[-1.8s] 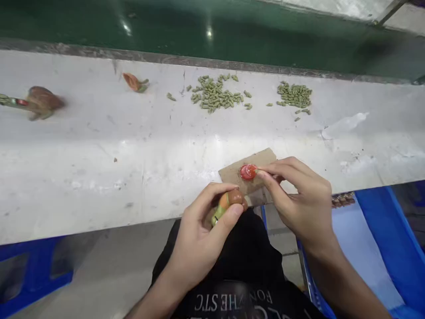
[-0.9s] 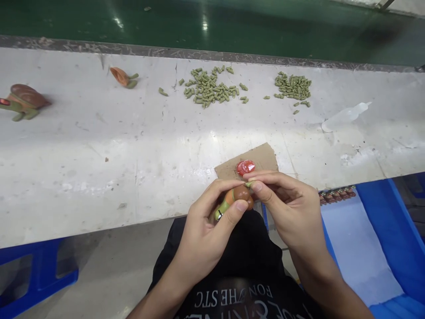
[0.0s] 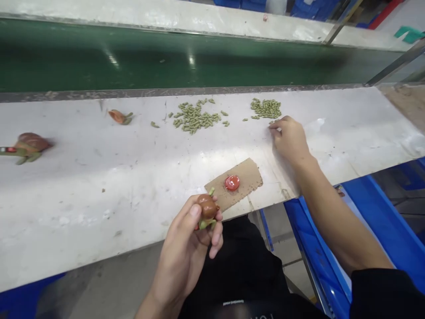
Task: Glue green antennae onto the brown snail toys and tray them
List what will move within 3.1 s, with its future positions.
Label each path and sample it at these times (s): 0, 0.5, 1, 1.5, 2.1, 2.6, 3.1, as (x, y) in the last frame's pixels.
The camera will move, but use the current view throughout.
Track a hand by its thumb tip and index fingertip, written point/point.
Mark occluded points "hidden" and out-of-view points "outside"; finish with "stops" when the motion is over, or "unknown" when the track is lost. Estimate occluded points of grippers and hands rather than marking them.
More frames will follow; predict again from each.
small green antenna: (270, 127) (236, 189) (231, 211) (228, 212) (233, 184) (229, 200) (229, 200)
left hand: (203, 198)/(217, 205) (225, 214)/(221, 207) (237, 212)/(222, 211) (230, 213)/(216, 208) (218, 214)/(220, 212) (234, 214)/(230, 210) (232, 212)/(230, 211)
right hand: (272, 131)/(265, 132) (235, 190)/(233, 190) (231, 211)/(228, 205) (228, 207)/(231, 208) (240, 181)/(231, 190) (230, 197)/(229, 195) (230, 197)/(228, 197)

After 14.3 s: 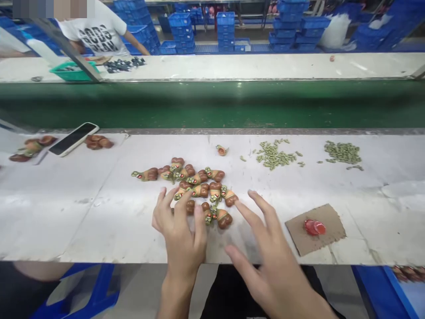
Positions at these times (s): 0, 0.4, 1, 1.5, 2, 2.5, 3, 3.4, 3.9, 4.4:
brown and green snail toy: (221, 217) (228, 217) (245, 221) (303, 231) (341, 252) (327, 250) (324, 247) (326, 245) (341, 247) (343, 249)
small green antenna: hidden hidden hidden (357, 223) (355, 248) (343, 226) (332, 228) (339, 230) (341, 238) (339, 239)
left hand: (198, 206)/(196, 190) (234, 221)/(239, 213) (233, 222)/(237, 221) (292, 232)/(287, 223) (348, 250)/(353, 260) (312, 245)/(313, 232) (319, 247)/(318, 241) (323, 246)/(318, 239) (338, 250)/(337, 240) (342, 252)/(345, 245)
right hand: (232, 243)/(234, 205) (291, 168)/(277, 166) (287, 167)/(281, 169) (351, 226)/(353, 220) (350, 250)/(354, 243) (345, 228)/(344, 229) (339, 231)/(325, 233) (344, 231)/(337, 232) (337, 236)/(342, 234) (335, 238)/(340, 236)

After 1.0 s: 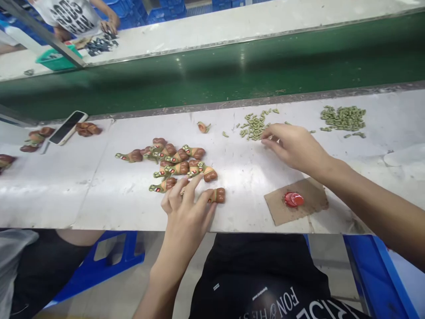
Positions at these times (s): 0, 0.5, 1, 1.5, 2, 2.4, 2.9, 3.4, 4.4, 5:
brown and green snail toy: (214, 196) (261, 203) (299, 222) (285, 221) (285, 218) (287, 216) (300, 218) (303, 220) (289, 208) (279, 205)
small green antenna: hidden (324, 194) (319, 219) (315, 198) (304, 201) (310, 202) (309, 210) (308, 211) (278, 194) (272, 189)
small green antenna: hidden (314, 129) (314, 129) (314, 129) (314, 129) (314, 129) (314, 129) (314, 129) (314, 129) (312, 156)
left hand: (208, 198)/(212, 197) (261, 205)/(253, 197) (314, 220)/(316, 230) (280, 217)/(283, 205) (286, 218)/(287, 213) (291, 218)/(287, 211) (304, 221)/(305, 212) (308, 223)/(311, 216) (274, 197)/(280, 205) (279, 206)/(273, 199)
right hand: (266, 141)/(260, 143) (317, 197)/(320, 191) (315, 221)/(318, 214) (318, 200)/(314, 201) (310, 203)/(296, 205) (315, 203)/(306, 204) (306, 208)/(310, 206) (305, 210)/(309, 208) (332, 140)/(320, 131) (310, 157)/(305, 158)

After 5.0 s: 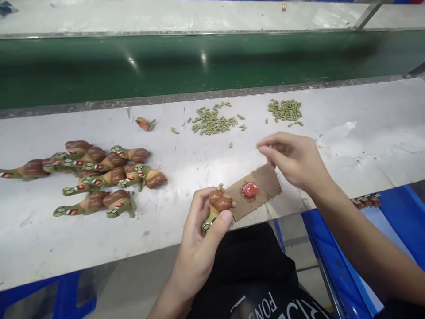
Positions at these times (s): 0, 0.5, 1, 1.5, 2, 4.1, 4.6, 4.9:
brown and green snail toy: (218, 205) (227, 211) (226, 209) (234, 212) (241, 214) (325, 229) (331, 231) hidden
small green antenna: (220, 187) (227, 193) (224, 193) (235, 194) (243, 198) hidden hidden hidden
small green antenna: (258, 147) (253, 212) (256, 190) (258, 200) (257, 204) hidden hidden hidden
left hand: (226, 205)/(224, 199) (250, 207)/(236, 205) (235, 210)/(236, 208) (249, 214)/(248, 209) (256, 216)/(254, 208) unknown
right hand: (257, 148)/(254, 150) (251, 213)/(248, 206) (262, 190)/(253, 195) (258, 196)/(256, 196) (256, 200)/(256, 202) (319, 227)/(321, 225) (324, 227)/(327, 227) (367, 213)/(360, 217)

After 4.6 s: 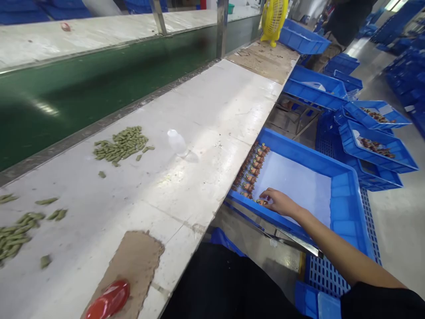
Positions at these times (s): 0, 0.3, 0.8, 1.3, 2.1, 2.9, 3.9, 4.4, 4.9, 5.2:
small green antenna: (45, 261) (45, 261) (46, 276) (54, 282) outside outside outside outside outside outside
right hand: (258, 202)/(260, 199) (249, 195)/(253, 195) (67, 260)/(44, 279) (32, 298)/(43, 298) outside outside outside outside outside unknown

